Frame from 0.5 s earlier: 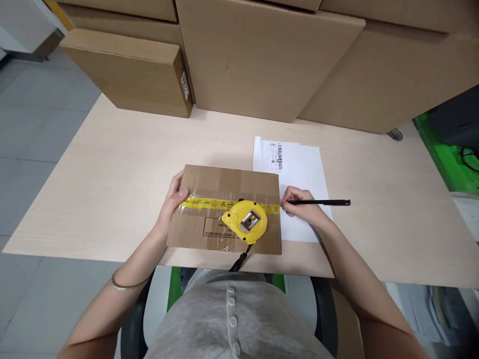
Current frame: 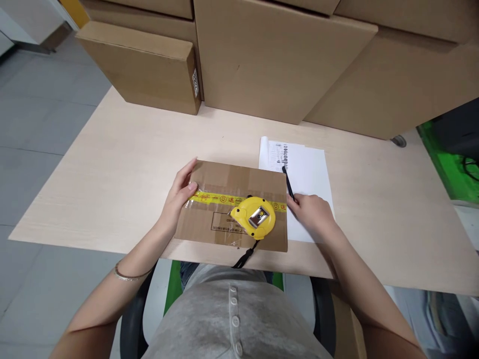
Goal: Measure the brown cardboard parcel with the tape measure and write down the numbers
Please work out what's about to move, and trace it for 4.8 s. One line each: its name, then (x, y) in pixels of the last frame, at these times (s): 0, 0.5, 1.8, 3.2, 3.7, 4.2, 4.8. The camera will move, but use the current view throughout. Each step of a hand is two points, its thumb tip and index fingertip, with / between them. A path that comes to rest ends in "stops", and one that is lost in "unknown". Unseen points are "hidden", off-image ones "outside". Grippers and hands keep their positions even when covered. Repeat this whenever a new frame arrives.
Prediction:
brown SF cardboard parcel with yellow tape: (234, 204) (231, 206) (237, 205) hidden (237, 205) (256, 194) (260, 201)
yellow tape measure with black strap: (255, 217) (256, 218) (317, 207) (208, 190) (317, 189) (377, 245) (319, 187)
left hand: (198, 181)/(197, 161) (178, 176)/(202, 176) (191, 190)/(204, 177) unknown
right hand: (283, 196)/(297, 211) (246, 224)/(252, 196) (307, 219)/(306, 193) (203, 205)/(199, 183) (319, 177)/(305, 185) (377, 241)/(347, 226) (295, 205)/(306, 169)

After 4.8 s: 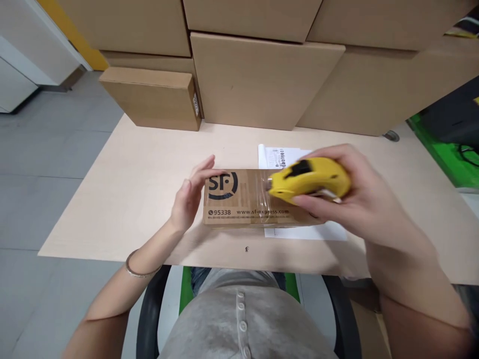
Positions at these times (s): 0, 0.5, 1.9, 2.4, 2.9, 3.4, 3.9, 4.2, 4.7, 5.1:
brown SF cardboard parcel with yellow tape: (260, 199) (257, 202) (261, 211) (236, 193) (241, 193) (243, 205) stops
yellow tape measure with black strap: (309, 182) (229, 187) (249, 194) (286, 153) (254, 141) (236, 149) (275, 150) (296, 154) stops
left hand: (182, 179)/(217, 173) (200, 185)/(217, 177) (195, 198)/(216, 183) (215, 239)/(219, 225) (203, 162)/(215, 140) (211, 157)/(227, 156) (225, 158)/(233, 154) (225, 159)/(232, 154) (224, 159)/(229, 150) (225, 160)/(236, 152)
right hand: (289, 198)/(295, 167) (219, 200)/(216, 184) (249, 203)/(238, 186) (270, 171)/(276, 150) (242, 161)/(243, 135) (230, 162)/(221, 139) (266, 164)/(259, 145) (287, 167)/(284, 147) stops

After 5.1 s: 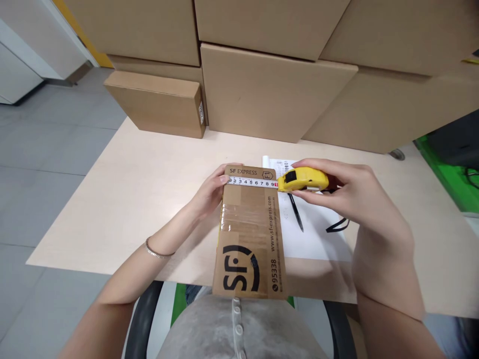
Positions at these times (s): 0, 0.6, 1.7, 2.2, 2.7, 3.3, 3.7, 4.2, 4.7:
brown SF cardboard parcel with yellow tape: (249, 228) (250, 227) (224, 233) (219, 237) (249, 242) (252, 240) (248, 241) stops
yellow tape measure with black strap: (303, 179) (303, 179) (319, 162) (347, 195) (263, 218) (269, 223) (272, 226) stops
black pen: (295, 209) (295, 209) (295, 209) (295, 209) (295, 209) (295, 209) (296, 205) (335, 213) (332, 210)
left hand: (230, 177)/(241, 168) (231, 179)/(237, 169) (204, 193)/(205, 166) (211, 203)/(224, 181) (253, 193)/(263, 190) (237, 180)/(249, 182) (198, 187)/(224, 191) (213, 203)/(227, 201) (216, 205)/(231, 201)
right hand: (294, 191)/(288, 168) (295, 189)/(288, 168) (298, 172)/(310, 156) (316, 204)/(329, 182) (253, 230)/(268, 218) (283, 211)/(294, 206) (294, 211)/(302, 224) (290, 210)/(301, 211) (290, 206)/(301, 210)

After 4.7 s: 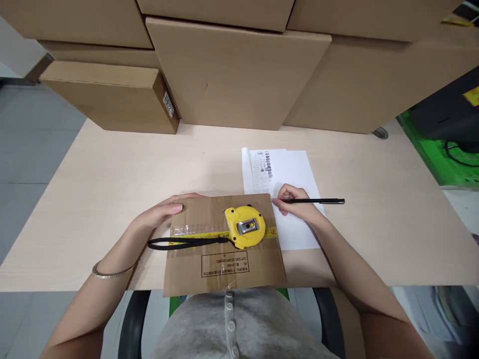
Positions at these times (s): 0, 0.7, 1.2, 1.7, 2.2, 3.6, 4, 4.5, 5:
right hand: (270, 200)/(283, 202) (268, 211)/(281, 214) stops

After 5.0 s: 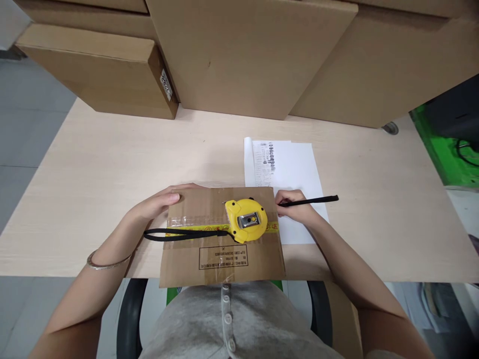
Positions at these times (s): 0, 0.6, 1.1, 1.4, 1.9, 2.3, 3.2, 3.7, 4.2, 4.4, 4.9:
brown SF cardboard parcel with yellow tape: (222, 234) (222, 234) (222, 234) (222, 234) (222, 235) (222, 237) (209, 245) (205, 252) (219, 237) (222, 235) (225, 237)
yellow tape measure with black strap: (247, 219) (247, 219) (247, 219) (247, 219) (247, 219) (249, 221) (208, 229) (183, 234) (281, 229) (307, 228) (308, 225)
black pen: (308, 201) (309, 200) (309, 201) (315, 194) (280, 180) (275, 179) stops
left hand: (182, 198)/(206, 194) (183, 198)/(206, 194) (182, 197)/(206, 195) (182, 198)/(205, 194) (183, 197)/(205, 194) (173, 198)/(187, 176) (153, 212)/(189, 202) (134, 217)/(190, 207) (175, 232)/(191, 212) stops
right hand: (268, 208)/(280, 209) (269, 209)/(282, 211) (269, 209)/(282, 210) (270, 199)/(285, 205) (279, 190)/(291, 203) (243, 236)/(251, 188) unknown

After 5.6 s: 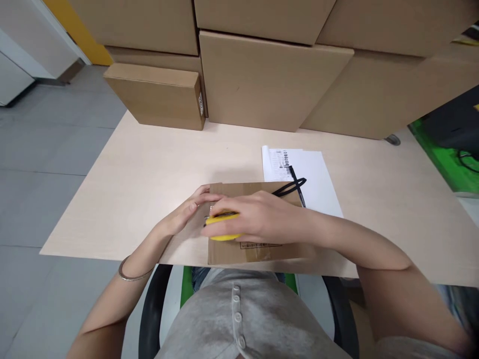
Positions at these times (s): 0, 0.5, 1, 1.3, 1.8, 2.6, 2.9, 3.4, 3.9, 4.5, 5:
brown SF cardboard parcel with yellow tape: (257, 223) (257, 224) (271, 208) (269, 215) (269, 215) (268, 215) (269, 216) (268, 218) (247, 208) (254, 207) (251, 212)
yellow tape measure with black strap: (223, 227) (334, 189) (389, 234) (377, 219) (213, 206) (376, 224) (373, 224) (260, 223) (304, 169) (287, 166) (261, 163)
left hand: (195, 207)/(221, 199) (206, 205)/(216, 187) (216, 238)/(218, 179) (201, 250)/(220, 191) unknown
right hand: (229, 225)/(206, 230) (321, 185)/(317, 191) (382, 238)/(370, 216) (340, 231)/(378, 199) (213, 224)/(193, 212) (353, 235)/(364, 220) (350, 234)/(353, 219) (268, 236)/(243, 227) (283, 190)/(294, 156) (270, 182)/(275, 152) (253, 177)/(241, 158)

